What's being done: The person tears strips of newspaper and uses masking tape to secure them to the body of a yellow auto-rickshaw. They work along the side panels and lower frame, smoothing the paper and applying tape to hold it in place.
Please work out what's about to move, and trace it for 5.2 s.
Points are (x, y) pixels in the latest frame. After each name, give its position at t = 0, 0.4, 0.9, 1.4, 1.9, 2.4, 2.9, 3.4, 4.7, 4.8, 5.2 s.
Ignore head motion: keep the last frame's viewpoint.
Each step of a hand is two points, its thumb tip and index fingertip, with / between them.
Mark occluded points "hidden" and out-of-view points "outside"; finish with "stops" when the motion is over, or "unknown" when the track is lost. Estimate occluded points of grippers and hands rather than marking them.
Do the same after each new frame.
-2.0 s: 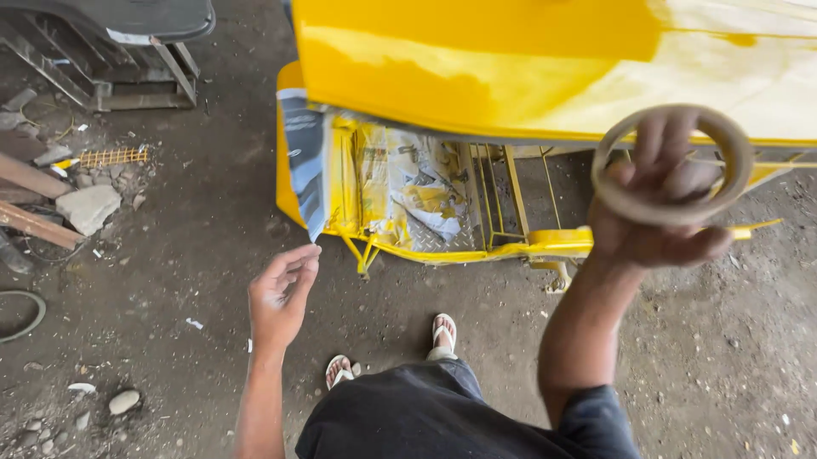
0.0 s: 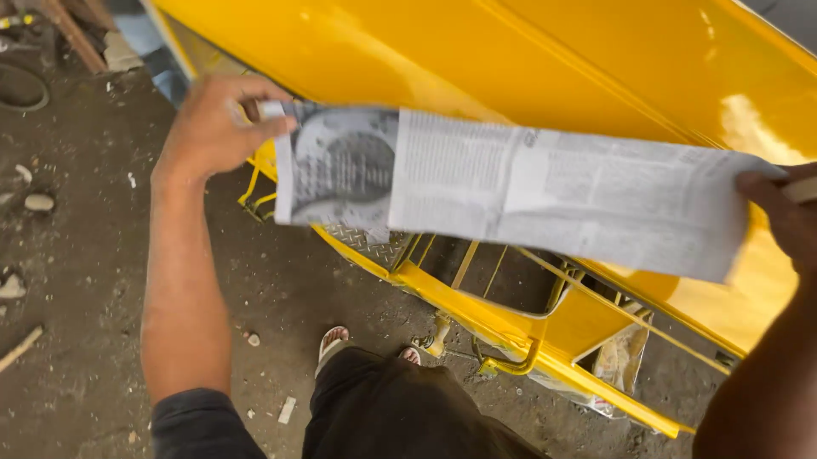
masking tape roll: hidden (787, 223) (784, 235) (784, 231) (794, 237) (789, 236) (703, 214) (724, 240) (500, 263) (488, 266) (265, 381)
long newspaper strip: (511, 185) (501, 141) (493, 135) (497, 137) (494, 130) (488, 144) (484, 134) (474, 136) (357, 295) (313, 300) (93, 405)
left hand: (301, 139)/(294, 120) (311, 27)/(311, 33) (316, 47)/(306, 19) (317, 51)/(308, 18) (320, 62)/(307, 16) (355, 74)/(329, 17) (516, 151)/(538, 110) (514, 149)/(539, 110) (367, 286)/(376, 274) (296, 312)/(309, 297) (114, 400)/(128, 391)

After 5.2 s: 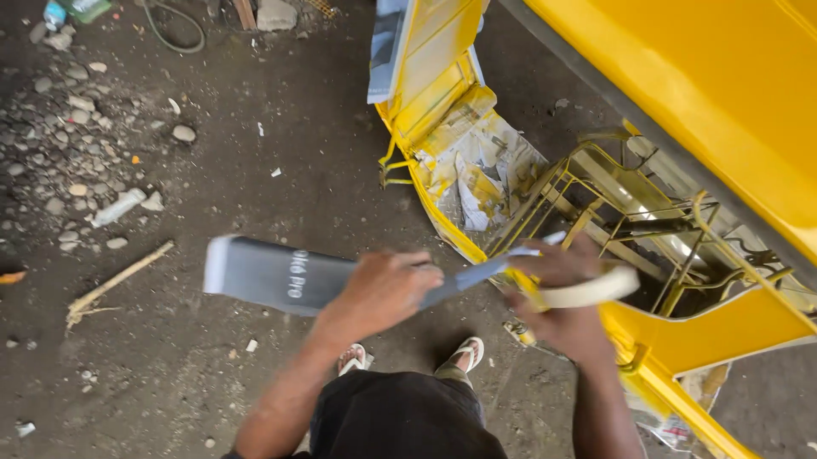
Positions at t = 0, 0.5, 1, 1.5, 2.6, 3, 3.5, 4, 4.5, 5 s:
masking tape roll: (587, 288) (562, 327) (445, 334) (615, 385) (478, 345) (476, 343) (493, 350) (483, 336) (488, 344) (505, 345)
long newspaper strip: (408, 283) (411, 352) (382, 360) (459, 354) (385, 331) (394, 339) (399, 334) (408, 340) stops
left hand: (421, 284)/(430, 279) (331, 322)/(335, 315) (382, 343)/(385, 335) (283, 291)/(280, 286) (394, 340)/(385, 311) (389, 330)/(394, 261) (407, 308)/(413, 294) (413, 317)/(412, 309) (409, 313)/(408, 307) (403, 321)/(406, 312)
right hand: (515, 287)/(521, 264) (493, 345)/(493, 334) (389, 353)/(394, 340) (523, 371)/(528, 362) (421, 342)/(434, 312) (431, 355)/(432, 333) (422, 339)/(445, 296) (420, 325)/(428, 313) (424, 348)/(430, 329) (447, 329)/(450, 318)

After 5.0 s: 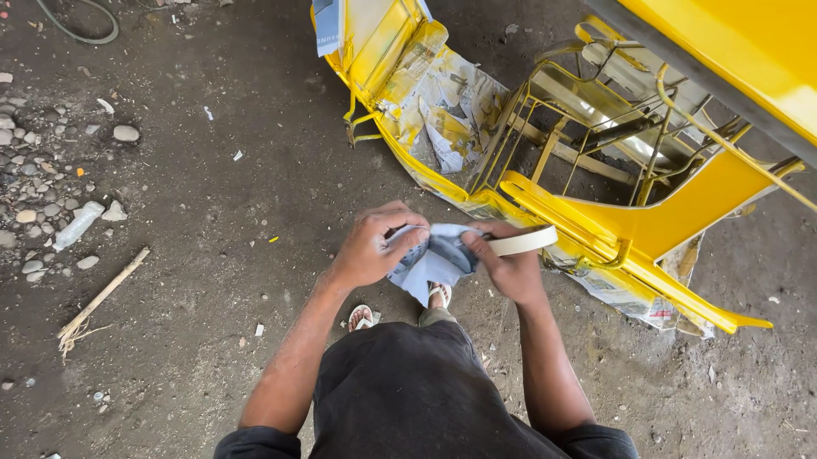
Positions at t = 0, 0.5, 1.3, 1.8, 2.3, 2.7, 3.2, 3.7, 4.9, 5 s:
masking tape roll: (522, 241) (534, 233) (580, 192) (520, 215) (494, 210) (512, 192) (509, 196) (486, 197) (549, 128) (561, 118)
long newspaper strip: (431, 259) (448, 236) (394, 241) (425, 214) (421, 189) (412, 178) (414, 201) (402, 180) (491, 136) (502, 128)
left hand: (426, 236)/(427, 229) (432, 231)/(429, 209) (450, 224)/(445, 214) (406, 184)/(404, 176) (393, 156)/(393, 155) (369, 144)/(375, 147) (391, 171)/(393, 168) (405, 190)/(406, 196) (475, 112)/(476, 120) (493, 97)/(492, 104)
right hand: (466, 240)/(466, 231) (482, 229)/(486, 215) (538, 179)/(542, 146) (462, 207)/(476, 184) (451, 217)/(461, 183) (474, 181)/(474, 169) (469, 188)/(468, 185) (446, 196)/(452, 201) (499, 138)/(506, 123) (511, 126)/(513, 119)

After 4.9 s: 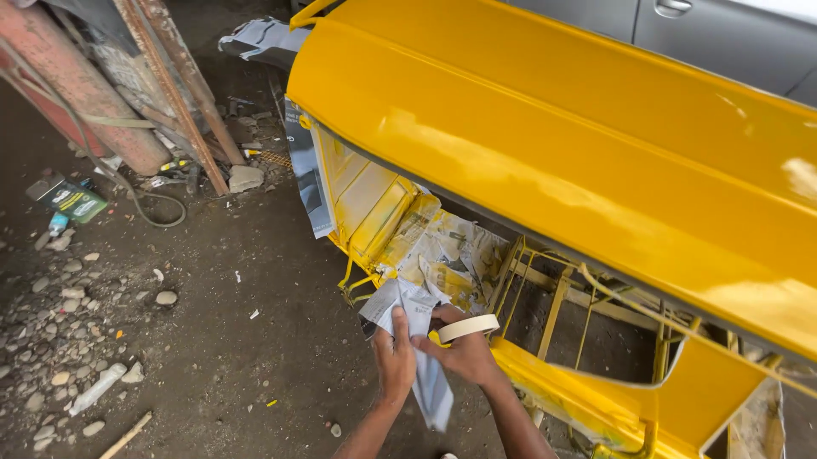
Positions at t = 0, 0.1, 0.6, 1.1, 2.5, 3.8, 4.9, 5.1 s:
masking tape roll: (467, 328) (483, 315) (512, 258) (509, 241) (533, 256) (545, 258) (765, 111) (801, 134)
long newspaper strip: (415, 334) (425, 325) (462, 318) (459, 307) (444, 276) (454, 278) (471, 293) (480, 278)
torn newspaper strip with grey 'Pro' advert: hidden hidden hidden hidden (485, 273) (491, 272) (691, 156) (695, 160)
left hand: (398, 312)/(409, 314) (411, 300)/(419, 301) (420, 260)/(423, 264) (414, 250)/(418, 249) (419, 239)/(424, 241) (427, 246)/(430, 252) (482, 288)/(468, 263) (494, 278)/(470, 264)
right hand: (417, 340)/(427, 322) (433, 325)/(438, 316) (470, 259)/(466, 261) (470, 245)/(465, 240) (489, 265)/(487, 245) (494, 248)/(488, 248) (705, 118)/(740, 119) (733, 127)/(750, 117)

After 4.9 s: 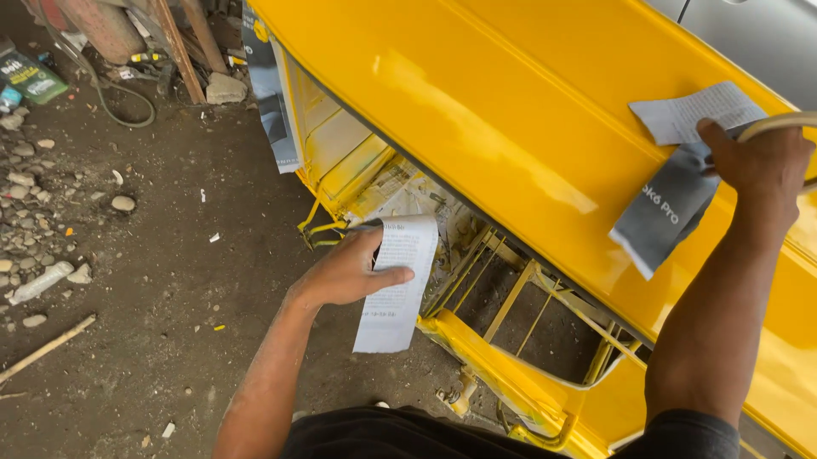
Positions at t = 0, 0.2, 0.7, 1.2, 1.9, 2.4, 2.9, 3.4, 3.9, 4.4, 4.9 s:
masking tape roll: (779, 138) (805, 177) (581, 205) (464, 93) (311, 106) (244, 152) (252, 176) (279, 201) (294, 205) stops
long newspaper strip: (398, 278) (413, 262) (475, 226) (394, 73) (276, 92) (210, 109) (225, 147) (252, 180) (274, 197) (274, 194) (277, 191)
left hand: (409, 275)/(405, 244) (426, 267)/(407, 245) (456, 228)/(478, 211) (393, 62)/(442, 35) (266, 110)/(299, 103) (156, 76)/(164, 76) (207, 113)/(214, 111) (259, 144)/(259, 140) (282, 166)/(281, 162) (279, 166)/(279, 162) (287, 172)/(285, 166)
right hand: (711, 132)/(749, 142) (734, 151)/(758, 144) (521, 241)/(517, 217) (410, 122)/(434, 70) (279, 116)/(304, 78) (224, 133)/(238, 132) (235, 155)/(241, 158) (266, 180)/(269, 182) (294, 181)/(298, 182) (297, 174)/(301, 174) (298, 176)/(300, 175)

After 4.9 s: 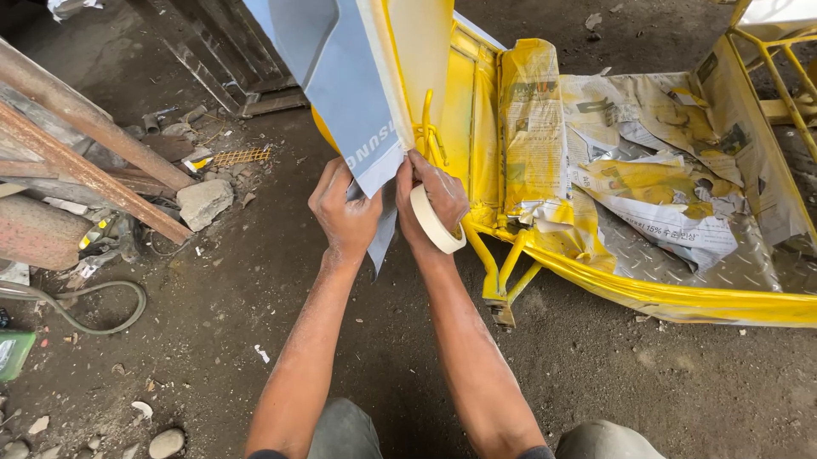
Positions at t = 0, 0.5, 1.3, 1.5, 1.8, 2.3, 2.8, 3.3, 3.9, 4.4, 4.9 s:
masking tape roll: (438, 219) (444, 218) (443, 221) (444, 222) (443, 226) (449, 234) (459, 236) (458, 264) (449, 259) (442, 238) (448, 255)
long newspaper strip: (384, 229) (398, 238) (408, 252) (410, 246) (404, 226) (401, 194) (409, 219) (404, 235) (406, 235) (401, 230) (408, 216)
left hand: (377, 168)/(364, 154) (389, 157)/(372, 145) (394, 164)/(359, 164) (395, 166)/(365, 166) (396, 176)/(377, 168) (397, 182)/(380, 173) (400, 188)/(376, 165) (401, 185)/(376, 175) (401, 180)/(380, 174) (398, 180)/(377, 176) (404, 179)/(380, 172)
right hand: (407, 159)/(411, 152) (405, 164)/(410, 155) (405, 168)/(410, 157) (404, 169)/(409, 157) (405, 171)/(409, 158) (409, 189)/(412, 155) (406, 218)/(413, 157) (407, 241)/(420, 196) (415, 203)/(421, 193) (407, 188)/(408, 174) (416, 209)/(420, 189)

